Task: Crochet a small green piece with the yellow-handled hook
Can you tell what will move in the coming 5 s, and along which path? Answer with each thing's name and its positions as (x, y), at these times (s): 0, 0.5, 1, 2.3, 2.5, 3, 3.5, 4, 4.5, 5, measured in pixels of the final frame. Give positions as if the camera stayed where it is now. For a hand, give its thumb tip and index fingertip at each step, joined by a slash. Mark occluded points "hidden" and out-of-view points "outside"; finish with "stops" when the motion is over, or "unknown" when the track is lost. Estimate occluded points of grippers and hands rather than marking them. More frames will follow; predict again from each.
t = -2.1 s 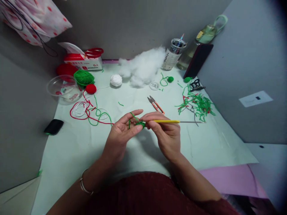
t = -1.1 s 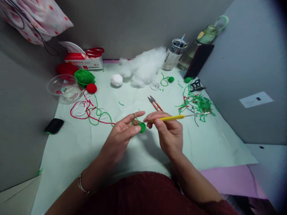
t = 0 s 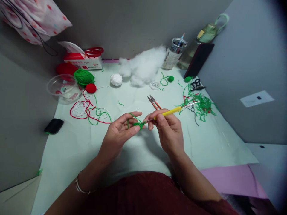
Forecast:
yellow-handled crochet hook: (171, 112) (176, 123) (178, 118) (157, 144) (181, 122) (176, 128) (176, 101) (177, 105) (180, 108) (173, 117)
small green crocheted piece: (139, 125) (135, 124) (139, 125) (136, 124) (137, 123) (139, 123) (143, 118) (137, 117) (137, 117) (134, 116)
left hand: (142, 125)/(141, 114) (141, 124)/(138, 112) (142, 123)/(143, 111) (142, 124)/(138, 109) (141, 122)/(142, 111) (142, 120)/(143, 111) (146, 115)/(146, 103) (140, 116)/(139, 105) (140, 113)/(140, 104) (137, 111)/(140, 106)
right hand: (158, 114)/(150, 118) (155, 122)/(146, 122) (157, 119)/(148, 119) (145, 129)/(137, 126) (156, 120)/(149, 119) (153, 121)/(146, 119) (159, 103)/(152, 108) (158, 106)/(149, 109) (157, 110)/(148, 109) (151, 114)/(144, 111)

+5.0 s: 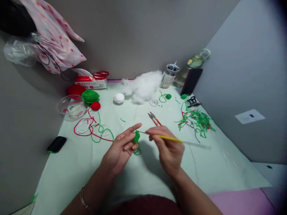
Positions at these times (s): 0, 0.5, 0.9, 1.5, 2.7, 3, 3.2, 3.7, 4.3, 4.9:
yellow-handled crochet hook: (172, 139) (168, 125) (168, 143) (165, 139) (174, 139) (166, 136) (160, 149) (166, 125) (171, 141) (169, 128)
small green crocheted piece: (136, 136) (141, 139) (137, 138) (140, 138) (138, 137) (140, 138) (140, 141) (141, 139) (140, 139) (137, 136)
right hand: (151, 135)/(145, 132) (156, 126)/(149, 129) (148, 138)/(140, 137) (145, 136)/(139, 135) (152, 136)/(145, 134) (145, 135)/(139, 134) (148, 137)/(141, 135) (154, 126)/(148, 130) (151, 136)/(144, 134) (155, 129)/(147, 130)

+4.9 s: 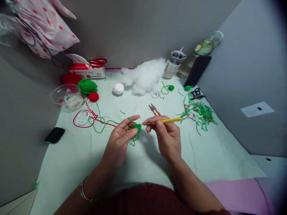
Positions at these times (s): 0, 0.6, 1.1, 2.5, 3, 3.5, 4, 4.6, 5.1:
yellow-handled crochet hook: (172, 120) (167, 117) (174, 123) (171, 119) (174, 133) (170, 118) (155, 155) (158, 144) (169, 119)
small green crocheted piece: (137, 128) (139, 131) (137, 130) (142, 130) (135, 129) (139, 131) (134, 131) (140, 136) (141, 130)
right hand: (156, 121)/(148, 122) (159, 117)/(152, 122) (158, 123)/(150, 125) (155, 120)/(148, 122) (155, 129)/(147, 128) (157, 119)/(151, 122) (145, 136)/(138, 132) (146, 131)/(140, 127) (154, 120)/(149, 122)

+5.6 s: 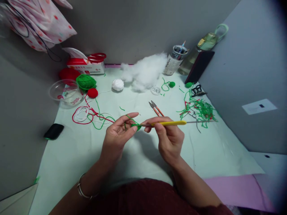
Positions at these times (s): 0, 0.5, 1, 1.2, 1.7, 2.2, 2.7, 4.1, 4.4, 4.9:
yellow-handled crochet hook: (175, 123) (173, 117) (172, 133) (173, 120) (169, 123) (173, 118) (168, 113) (172, 115) (169, 125) (157, 146)
small green crocheted piece: (137, 127) (138, 128) (139, 128) (139, 127) (141, 129) (136, 126) (139, 127) (139, 132) (139, 127) (139, 134)
left hand: (139, 125)/(137, 114) (139, 125)/(138, 115) (141, 124)/(141, 114) (139, 124)/(138, 112) (142, 126)/(142, 114) (139, 123)/(139, 113) (139, 125)/(139, 114) (142, 128)/(144, 115) (143, 126)/(141, 113) (142, 124)/(143, 115)
right hand: (155, 123)/(146, 124) (156, 120)/(148, 121) (152, 127)/(145, 124) (155, 120)/(148, 121) (151, 121)/(144, 122) (154, 120)/(147, 120) (158, 114)/(150, 119) (159, 116)/(153, 119) (150, 122)/(143, 123) (146, 129)/(139, 126)

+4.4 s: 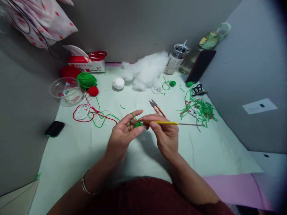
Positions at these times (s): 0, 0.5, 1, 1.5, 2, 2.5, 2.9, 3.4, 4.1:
yellow-handled crochet hook: (169, 123) (158, 144) (178, 119) (167, 112) (173, 118) (176, 120) (152, 145) (169, 115) (176, 130)
small green crocheted piece: (139, 125) (140, 132) (136, 123) (140, 128) (137, 125) (136, 125) (138, 131) (140, 126) (135, 125)
left hand: (144, 124)/(141, 111) (142, 122)/(143, 113) (139, 121)/(139, 111) (140, 124)/(141, 113) (140, 124)/(139, 113) (138, 122)/(140, 112) (141, 123)/(141, 112) (139, 122)/(142, 113) (141, 125)/(137, 111)
right hand: (151, 119)/(144, 121) (147, 127)/(140, 123) (155, 119)/(149, 118) (157, 112)/(151, 116) (156, 118)/(148, 120) (156, 120)/(149, 119) (143, 127)/(137, 124) (154, 115)/(148, 117) (154, 126)/(146, 125)

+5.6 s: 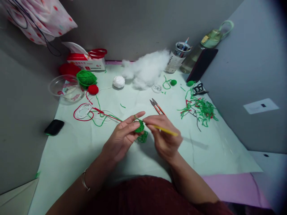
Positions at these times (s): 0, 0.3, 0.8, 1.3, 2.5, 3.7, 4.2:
yellow-handled crochet hook: (169, 131) (167, 121) (169, 118) (172, 113) (171, 121) (174, 130) (176, 116)
right hand: (150, 124)/(144, 121) (150, 120)/(144, 120) (153, 117)/(147, 117) (158, 115)/(150, 118) (150, 120)/(143, 119) (152, 128)/(144, 125) (160, 118)/(152, 119)

